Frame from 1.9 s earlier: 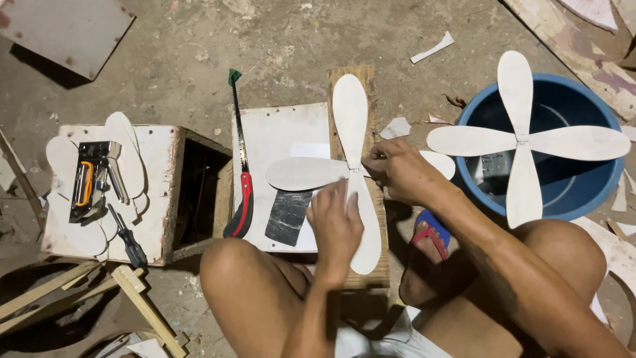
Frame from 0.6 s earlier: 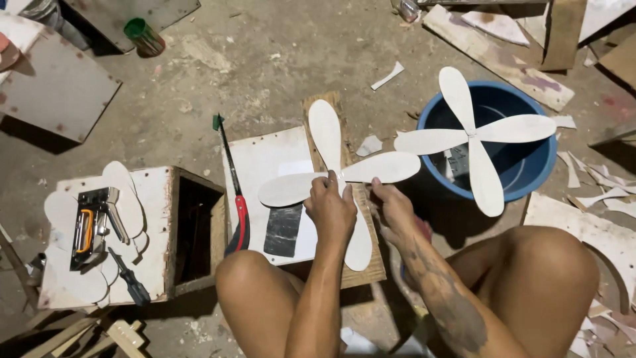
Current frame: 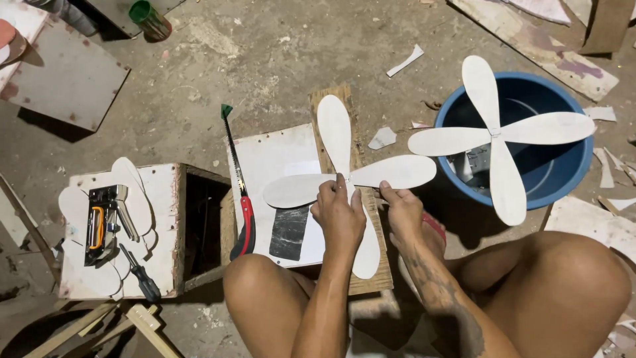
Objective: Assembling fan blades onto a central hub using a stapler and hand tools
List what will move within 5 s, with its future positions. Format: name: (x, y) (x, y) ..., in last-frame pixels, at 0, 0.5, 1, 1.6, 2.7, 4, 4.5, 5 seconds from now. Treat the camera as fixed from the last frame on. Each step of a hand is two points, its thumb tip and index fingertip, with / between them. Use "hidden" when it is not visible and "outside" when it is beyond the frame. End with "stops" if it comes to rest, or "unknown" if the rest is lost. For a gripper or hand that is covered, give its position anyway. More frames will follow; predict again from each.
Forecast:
left hand: (360, 193)/(341, 177) (360, 192)/(341, 177) (359, 192)/(341, 177) (359, 191)/(342, 176) (344, 138)/(321, 143) (328, 182)/(323, 162) (307, 201)/(322, 168) (321, 173)/(318, 163)
right hand: (380, 178)/(379, 187) (381, 179)/(378, 189) (382, 177)/(379, 188) (364, 205)/(366, 187) (352, 198)/(352, 177) stops

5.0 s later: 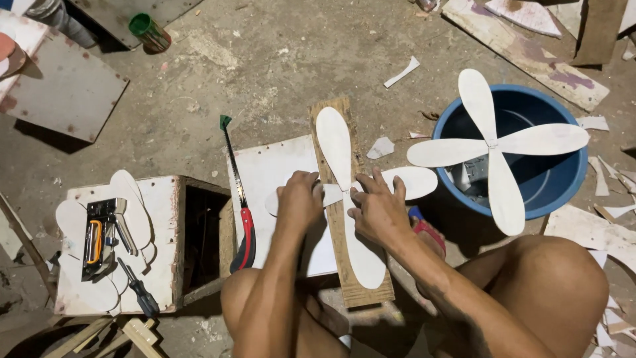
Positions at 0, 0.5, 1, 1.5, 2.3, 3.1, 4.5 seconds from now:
left hand: (322, 187)/(318, 177) (349, 193)/(348, 183) (348, 202)/(347, 194) (308, 195)/(310, 187) (378, 251)/(348, 219) (369, 244)/(332, 216) (377, 245)/(346, 218)
right hand: (351, 214)/(351, 195) (350, 215)/(352, 196) (357, 215)/(359, 188) (349, 215)/(353, 194) (357, 206)/(355, 199) (380, 198)/(362, 193) (376, 199)/(361, 198)

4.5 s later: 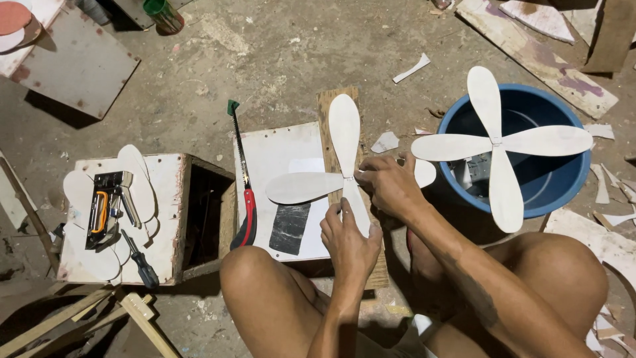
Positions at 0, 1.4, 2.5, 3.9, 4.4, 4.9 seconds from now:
left hand: (374, 230)/(345, 202) (377, 219)/(349, 205) (368, 209)/(344, 185) (367, 212)/(343, 187) (373, 224)/(347, 200) (374, 225)/(347, 200)
right hand: (375, 185)/(361, 184) (373, 183)/(354, 183) (369, 184)/(351, 181) (368, 186)/(352, 184) (362, 183)/(352, 184) (349, 189)/(353, 180)

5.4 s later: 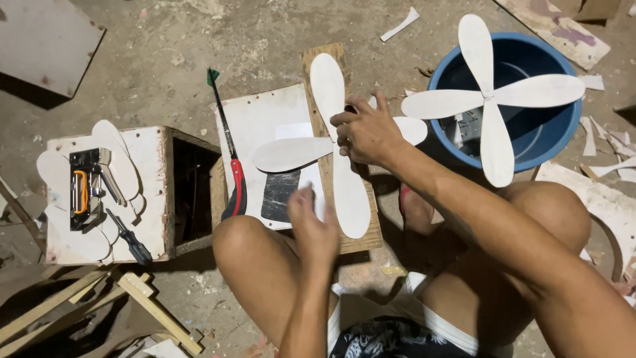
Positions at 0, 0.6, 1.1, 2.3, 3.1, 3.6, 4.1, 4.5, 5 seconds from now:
left hand: (330, 203)/(312, 186) (368, 226)/(334, 206) (367, 225)/(334, 205) (369, 224)/(334, 207) (368, 231)/(336, 216) (363, 232)/(335, 215) (362, 233)/(334, 215) (363, 233)/(329, 217) (362, 232)/(333, 214)

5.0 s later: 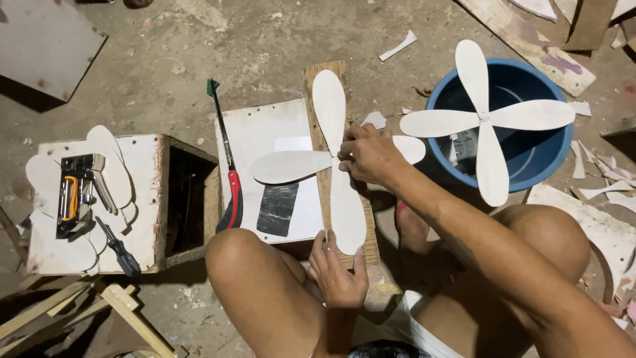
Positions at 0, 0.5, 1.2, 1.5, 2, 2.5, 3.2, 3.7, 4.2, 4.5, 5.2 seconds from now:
black and orange staple gun: (79, 195) (79, 195) (79, 195) (79, 195) (79, 195) (79, 195) (79, 195) (79, 195) (79, 195) (79, 195) (41, 178)
left hand: (360, 251)/(331, 231) (361, 250)/(331, 233) (315, 151)/(318, 146) (332, 162)/(337, 154) (331, 165)/(338, 161) (337, 164)/(338, 158) (336, 163)/(322, 148) (337, 162)/(332, 160) (335, 164)/(330, 157) (172, 147)/(174, 152) (61, 185)/(52, 191)
right hand: (341, 167)/(344, 162) (341, 170)/(346, 162) (335, 163)/(344, 163) (341, 164)/(342, 161) (345, 203)/(351, 190) (345, 196)/(354, 194) (341, 199)/(339, 146) (344, 198)/(338, 153) (347, 201)/(338, 155) stops

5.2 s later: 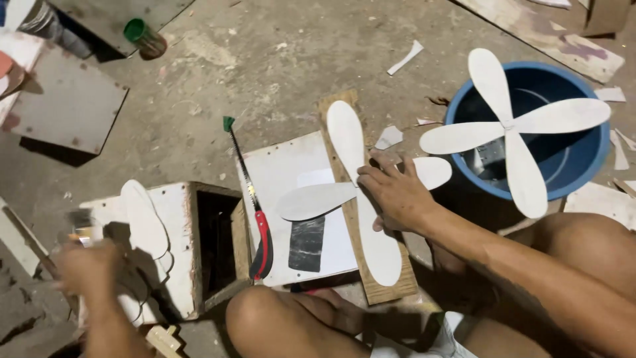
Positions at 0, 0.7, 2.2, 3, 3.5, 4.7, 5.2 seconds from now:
black and orange staple gun: (84, 242) (351, 218) (377, 212) (371, 208) (372, 237) (378, 223) (371, 216)
left hand: (103, 246)/(95, 252) (358, 224)/(347, 208) (387, 211)/(355, 201) (377, 208)/(360, 208) (381, 237)/(357, 223) (390, 223)/(361, 215) (379, 221)/(355, 211)
right hand: (377, 228)/(360, 181) (378, 231)/(364, 153) (396, 226)/(368, 155) (397, 209)/(367, 155) (393, 239)/(368, 160) (390, 232)/(364, 159) (384, 230)/(363, 155)

